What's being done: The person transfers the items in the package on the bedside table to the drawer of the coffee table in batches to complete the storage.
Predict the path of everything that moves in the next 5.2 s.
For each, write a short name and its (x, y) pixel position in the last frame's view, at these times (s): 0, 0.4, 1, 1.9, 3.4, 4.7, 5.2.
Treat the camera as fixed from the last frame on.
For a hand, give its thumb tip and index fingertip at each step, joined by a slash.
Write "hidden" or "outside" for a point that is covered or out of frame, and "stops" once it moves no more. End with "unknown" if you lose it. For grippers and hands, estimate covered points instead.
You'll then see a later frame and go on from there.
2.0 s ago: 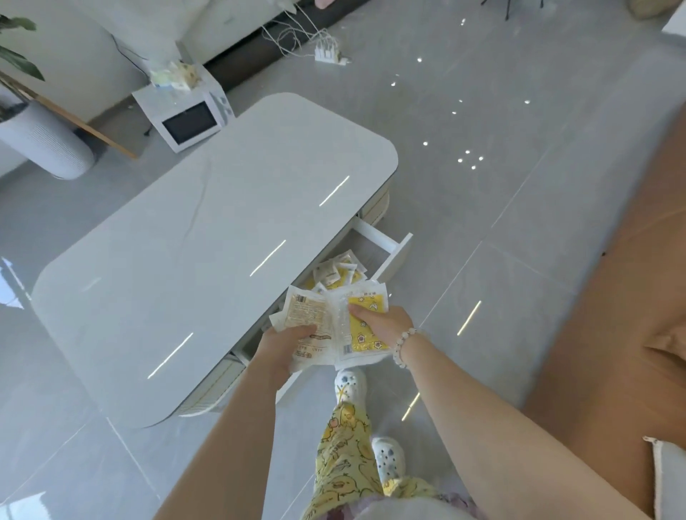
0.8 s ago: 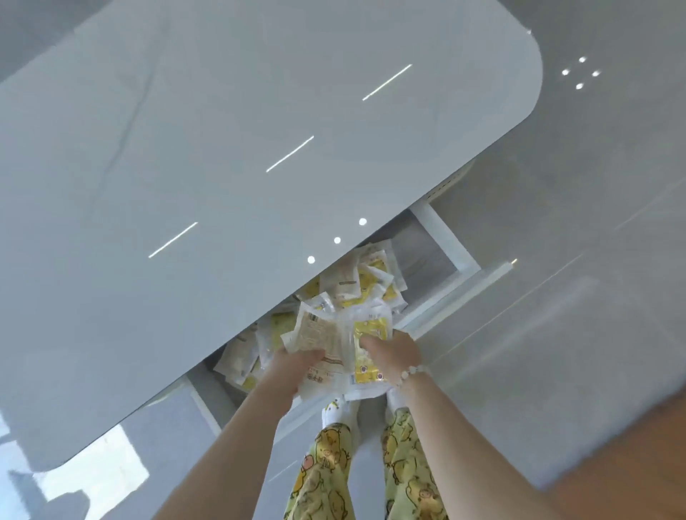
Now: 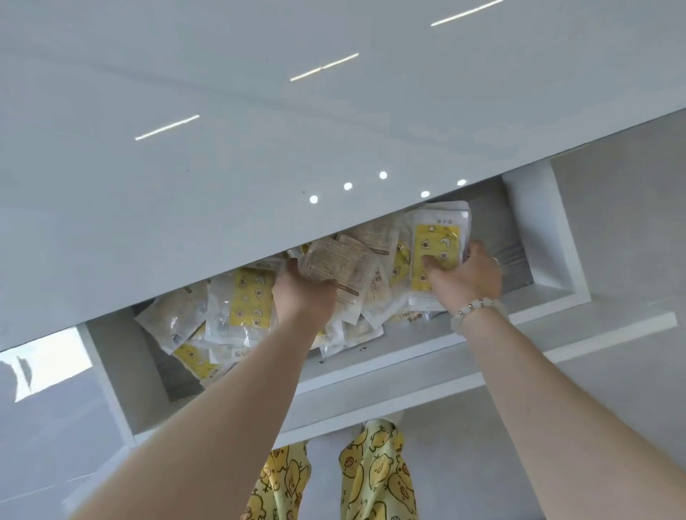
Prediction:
bunch of yellow patterned packets: (435, 255) (454, 250) hidden hidden hidden hidden hidden
left hand: (325, 276)/(304, 256) (328, 278)/(280, 252) unknown
right hand: (423, 255)/(448, 253) (447, 264)/(465, 257) unknown

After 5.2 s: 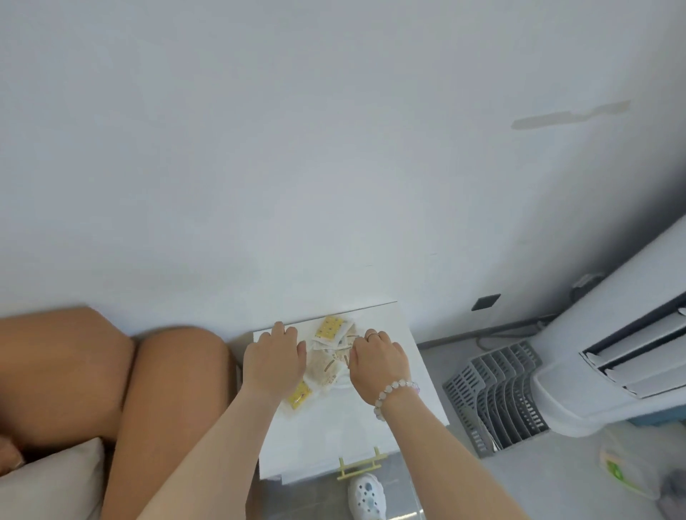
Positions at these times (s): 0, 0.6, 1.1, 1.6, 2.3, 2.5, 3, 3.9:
bunch of clear packets with beige printed backs: (324, 365) (324, 365) (324, 365) (307, 369) (295, 386) (296, 387) (297, 386) (282, 389)
bunch of yellow patterned packets: (331, 328) (331, 328) (331, 328) (329, 328) (330, 328) (330, 328) (336, 323) (350, 335)
left hand: (296, 368)/(287, 364) (303, 341)/(291, 343) (328, 350)/(279, 367) (318, 359)/(273, 371) (310, 384)/(273, 390) (311, 383)/(274, 388) (310, 383)/(277, 386) (285, 399)/(271, 390)
right hand: (355, 341)/(357, 344) (361, 321)/(364, 324) (339, 349)/(346, 320) (318, 345)/(324, 322) (324, 341)/(325, 325) (326, 344)/(318, 323) (336, 332)/(325, 321) (350, 330)/(354, 334)

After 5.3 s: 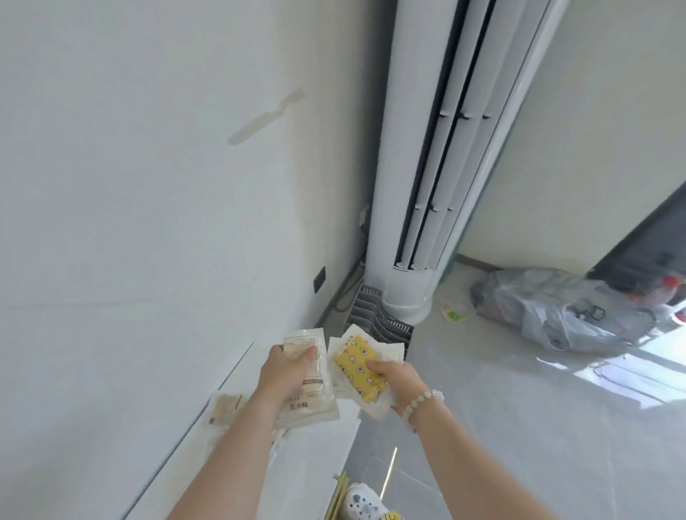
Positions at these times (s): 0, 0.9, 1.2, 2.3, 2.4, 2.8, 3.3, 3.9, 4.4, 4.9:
bunch of clear packets with beige printed backs: (304, 377) (604, 440) outside hidden hidden hidden hidden hidden hidden hidden
bunch of yellow patterned packets: (361, 368) (638, 459) outside outside outside hidden hidden hidden hidden hidden
left hand: (314, 345)/(299, 352) (628, 416)/(585, 399) outside outside unknown
right hand: (363, 365)/(364, 368) (659, 462)/(640, 455) outside outside unknown

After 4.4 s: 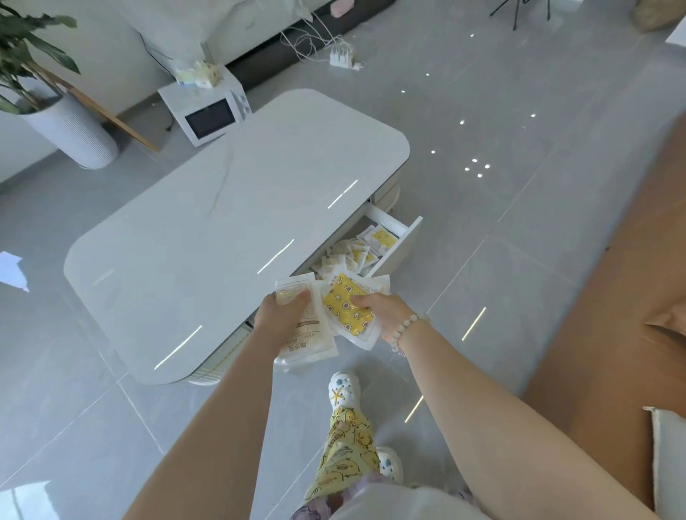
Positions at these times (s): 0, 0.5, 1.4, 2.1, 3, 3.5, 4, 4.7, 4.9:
bunch of clear packets with beige printed backs: (303, 321) (269, 257) (300, 295) (291, 318) (265, 276) hidden hidden hidden hidden
bunch of yellow patterned packets: (349, 305) (306, 254) (320, 303) (308, 309) (278, 251) hidden hidden hidden hidden
left hand: (306, 289)/(303, 299) (274, 243)/(271, 258) (296, 288)/(300, 294) (289, 309)/(276, 323) (237, 224)/(232, 229) (95, 199)/(87, 209) outside unknown
right hand: (345, 301)/(349, 302) (294, 237)/(307, 254) (308, 284)/(319, 290) (300, 300)/(310, 295) (253, 208)/(249, 209) (111, 146)/(114, 157) outside unknown

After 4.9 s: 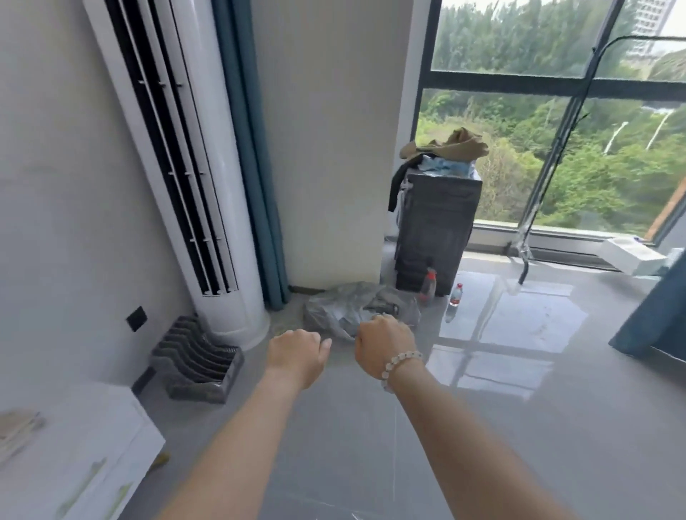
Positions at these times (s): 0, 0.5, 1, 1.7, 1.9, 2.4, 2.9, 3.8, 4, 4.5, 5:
bunch of clear packets with beige printed backs: hidden hidden hidden hidden hidden hidden outside outside (6, 429) (22, 414) (30, 406)
left hand: (328, 335)/(312, 346) (204, 301)/(192, 322) (88, 344)/(75, 373) outside outside outside outside outside outside (1, 430)/outside outside
right hand: (360, 328)/(362, 330) (238, 291)/(241, 298) (122, 320)/(125, 326) outside outside outside outside outside/(6, 417) outside/(16, 417) (25, 417)/(24, 417) (37, 411)/(40, 404)

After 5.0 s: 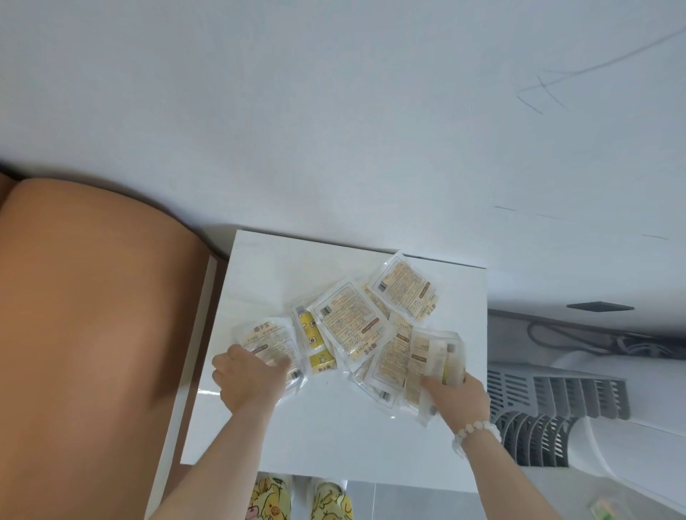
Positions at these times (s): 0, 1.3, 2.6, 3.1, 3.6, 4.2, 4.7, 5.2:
bunch of clear packets with beige printed backs: (270, 352) (578, 341) hidden hidden hidden hidden hidden hidden
bunch of clear packets with beige printed backs: (432, 370) (616, 402) hidden hidden hidden hidden hidden hidden
left hand: (293, 360)/(240, 355) (550, 368)/(561, 318) unknown
right hand: (425, 381)/(438, 391) (590, 394)/(576, 388) unknown

